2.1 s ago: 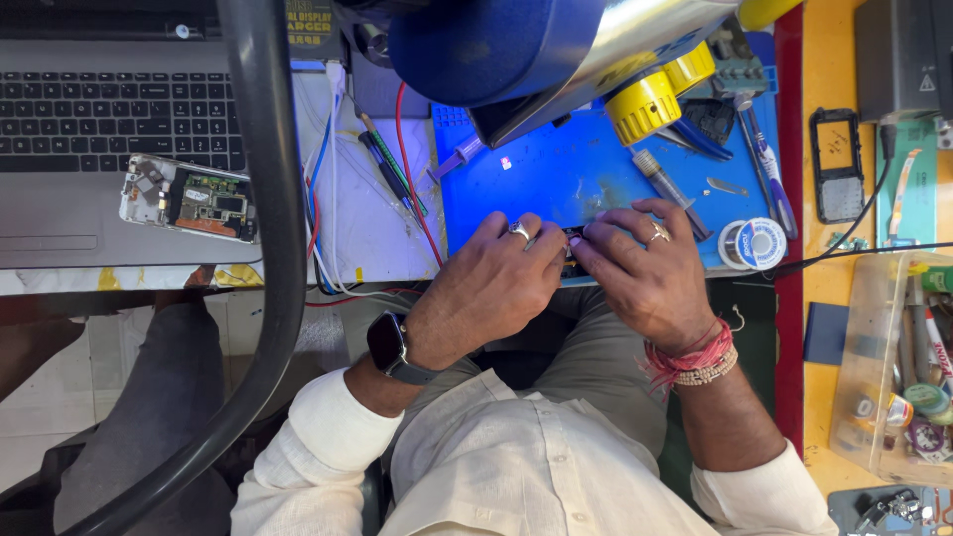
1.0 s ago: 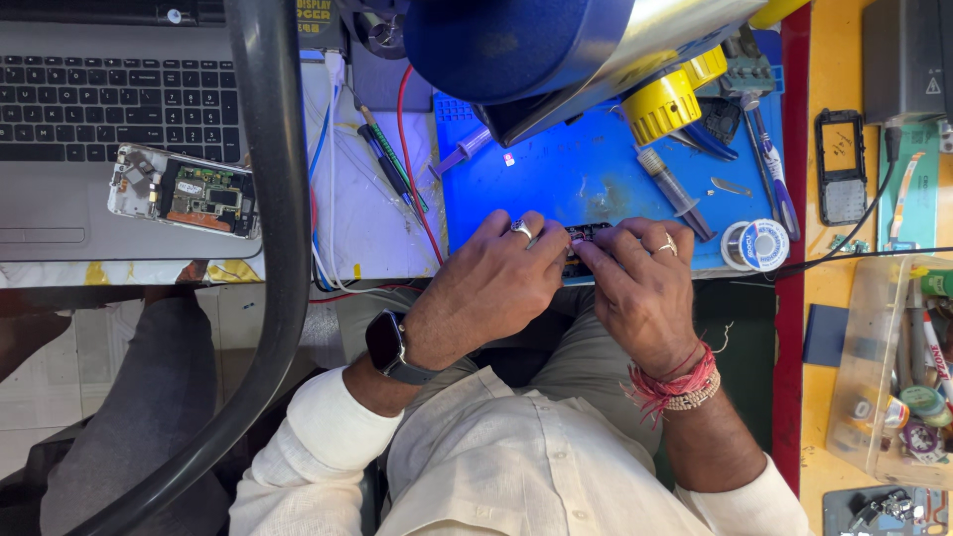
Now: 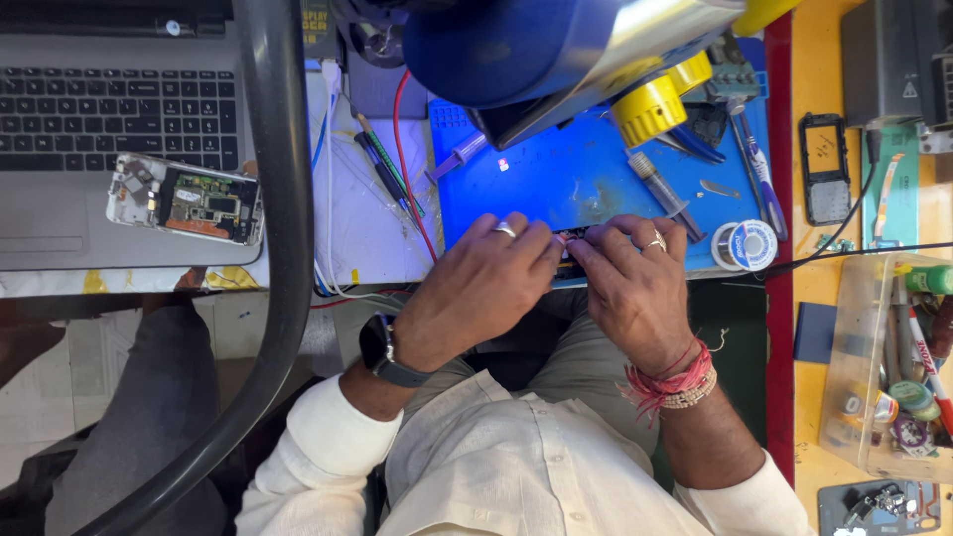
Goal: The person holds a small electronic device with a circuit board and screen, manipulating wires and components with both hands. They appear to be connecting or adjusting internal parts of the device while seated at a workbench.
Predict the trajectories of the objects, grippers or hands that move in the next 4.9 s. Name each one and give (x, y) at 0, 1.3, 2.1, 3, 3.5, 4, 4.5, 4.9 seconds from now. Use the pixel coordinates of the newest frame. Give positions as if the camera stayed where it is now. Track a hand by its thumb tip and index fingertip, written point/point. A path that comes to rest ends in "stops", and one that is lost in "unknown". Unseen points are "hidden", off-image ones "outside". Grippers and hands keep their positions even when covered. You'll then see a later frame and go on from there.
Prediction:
small black keypad phone with exposed circuit board and screen: (573, 252) (551, 258) (558, 256) (550, 254) (542, 249) (537, 249) (568, 257) (587, 352)
left hand: (545, 272)/(548, 247) (509, 289)/(500, 235) (531, 286)/(533, 211) (522, 277)/(510, 193) (512, 265)/(506, 212) (505, 250)/(504, 217) (545, 259)/(544, 231) (581, 360)/(577, 342)
right hand: (593, 272)/(572, 243) (562, 281)/(574, 211) (576, 277)/(577, 230) (539, 275)/(547, 230) (537, 276)/(540, 238) (534, 278)/(542, 246) (560, 272)/(586, 247) (588, 340)/(603, 328)

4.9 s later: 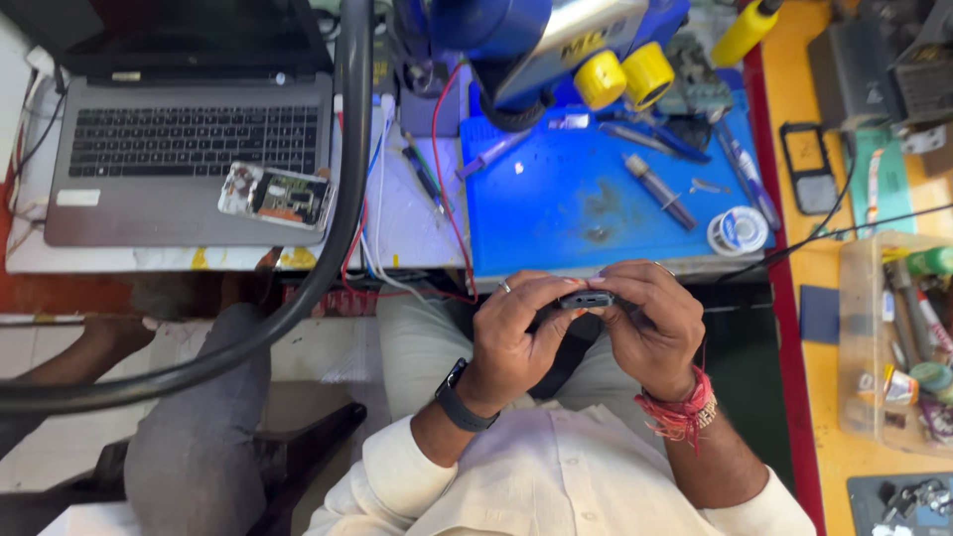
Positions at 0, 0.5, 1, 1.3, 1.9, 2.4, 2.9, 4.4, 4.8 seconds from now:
small black keypad phone with exposed circuit board and screen: (587, 301) (557, 392) (556, 402) (548, 381) (552, 398) (553, 394) (548, 401) (534, 406) (532, 408)
left hand: (580, 306)/(574, 284) (556, 387)/(554, 375) (556, 395)/(553, 384) (548, 370)/(550, 350) (539, 366)/(548, 357) (528, 367)/(538, 354) (527, 377)/(533, 370) (523, 379)/(528, 369) (515, 379)/(524, 373)
right hand: (590, 297)/(600, 279) (560, 386)/(565, 373) (555, 398)/(562, 384) (561, 370)/(562, 359) (557, 366)/(552, 361) (557, 367)/(555, 348) (553, 369)/(544, 351) (540, 382)/(538, 362) (537, 386)/(535, 366)

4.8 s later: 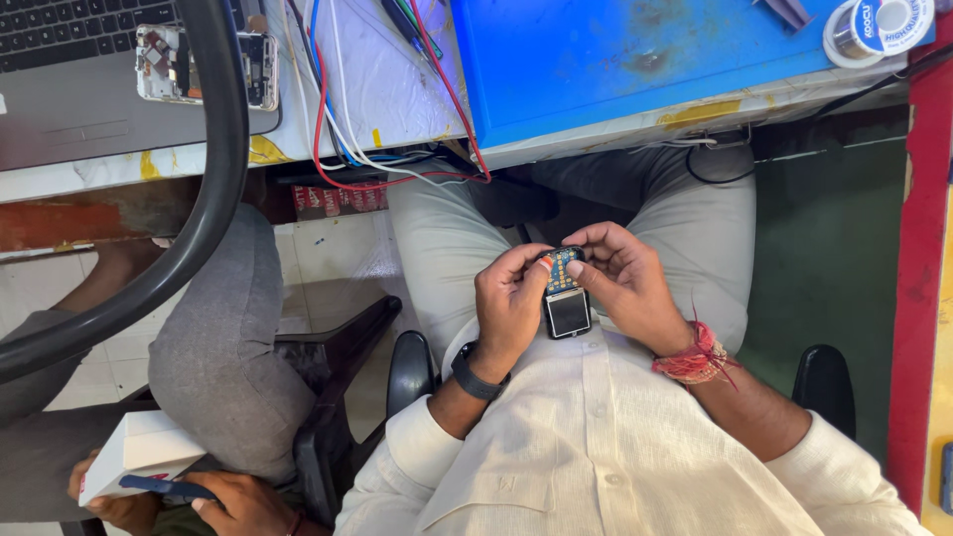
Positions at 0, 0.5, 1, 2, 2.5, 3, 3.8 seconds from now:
small black keypad phone with exposed circuit board and screen: (564, 292) (562, 293) (560, 292) (576, 255) (564, 256) stops
left hand: (544, 261)/(553, 253) (548, 262)/(556, 253) (548, 260)/(557, 252) (552, 259)/(549, 237) (570, 277)/(553, 242) (571, 280)/(557, 247) (553, 250)/(553, 224)
right hand: (569, 267)/(566, 243) (567, 269)/(567, 245) (567, 270)/(569, 246) (567, 272)/(583, 238) (569, 274)/(583, 240) (562, 275)/(586, 245) (561, 268)/(573, 237)

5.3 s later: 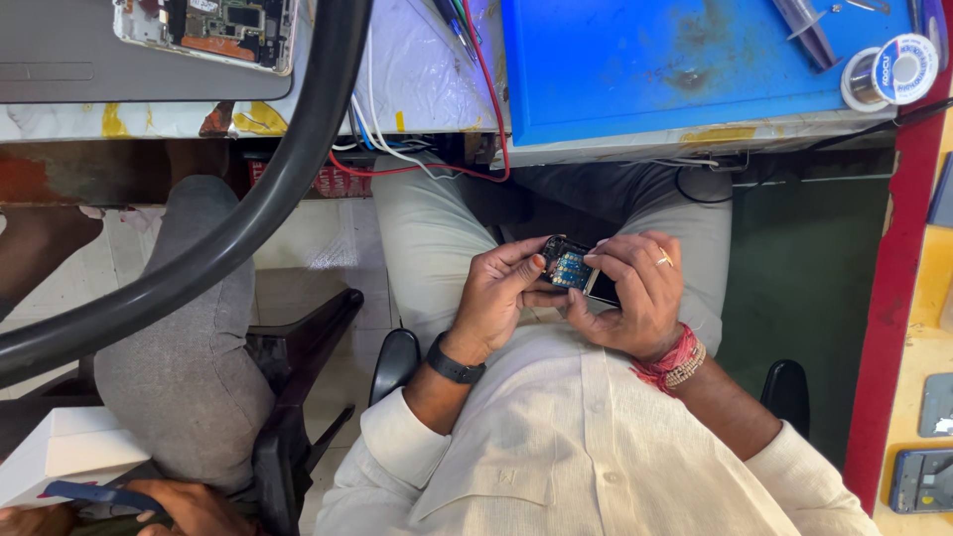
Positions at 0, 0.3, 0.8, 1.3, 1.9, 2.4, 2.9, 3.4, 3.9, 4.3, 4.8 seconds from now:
left hand: (538, 257)/(556, 240) (538, 257)/(555, 240) (528, 255)/(542, 236) (517, 251)/(533, 235) (527, 256)/(540, 240) (513, 249)/(527, 237) (525, 254)/(539, 240) (539, 257)/(549, 242) (526, 256)/(536, 242) (529, 255)/(544, 229) (527, 255)/(545, 232)
right hand: (572, 283)/(593, 257) (571, 280)/(586, 254) (561, 295)/(586, 253) (603, 289)/(622, 249) (601, 279)/(622, 271) (622, 265)/(630, 250) (610, 258)/(615, 246) (611, 248)/(622, 241) (603, 255)/(611, 249) (601, 255)/(606, 253) (609, 260)/(620, 252)

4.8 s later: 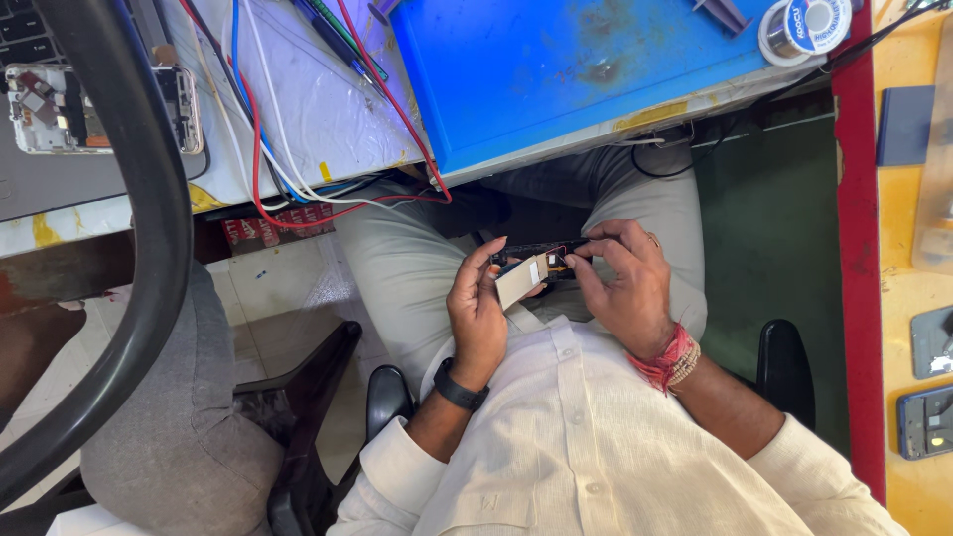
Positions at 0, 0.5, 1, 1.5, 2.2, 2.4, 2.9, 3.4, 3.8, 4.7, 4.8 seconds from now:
small black keypad phone with exposed circuit board and screen: (542, 265) (540, 263) (536, 266) (538, 264) (536, 270) (528, 277) (535, 283) (549, 283) (553, 286) (558, 280) (560, 281)
left hand: (493, 266)/(505, 240) (499, 270)/(509, 245) (494, 270)/(514, 254) (497, 272)/(520, 263) (497, 270)/(520, 261) (500, 272)/(524, 262) (509, 274)/(532, 268) (513, 271)/(538, 268) (518, 270)/(524, 242) (546, 307)/(531, 244) (549, 311)/(533, 246)
right hand: (572, 257)/(581, 247) (565, 245)/(572, 240) (558, 250)/(564, 240) (559, 248)/(563, 238) (555, 272)/(553, 244) (542, 303)/(522, 263) (541, 311)/(536, 279) (549, 311)/(542, 270) (555, 308)/(549, 271) (559, 295)/(552, 258) (562, 296)/(554, 259)

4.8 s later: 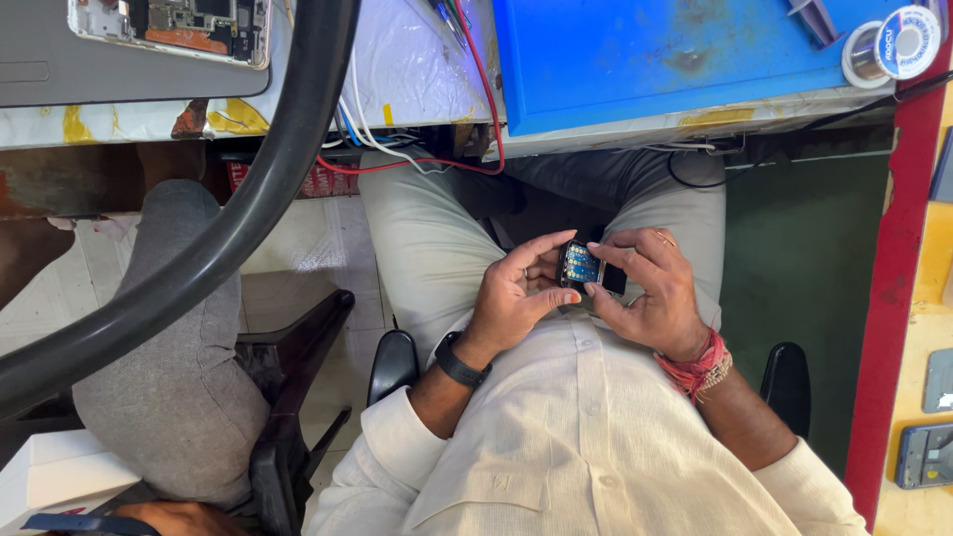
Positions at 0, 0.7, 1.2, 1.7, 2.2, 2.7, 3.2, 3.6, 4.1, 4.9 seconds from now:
left hand: (578, 298)/(571, 232) (567, 283)/(567, 228) (570, 285)/(568, 228) (559, 268)/(561, 226) (548, 254)/(554, 254) (550, 256)/(554, 254) (549, 262)/(552, 230) (557, 264)/(562, 229) (556, 266)/(562, 238) (562, 261)/(557, 241)
right hand: (594, 286)/(594, 246) (591, 285)/(600, 246) (590, 287)/(597, 249) (593, 282)/(605, 247) (586, 280)/(598, 245) (584, 281)/(596, 246) (588, 279)/(602, 244) (583, 280)/(596, 245) (580, 280)/(594, 246) (577, 274)/(586, 242)

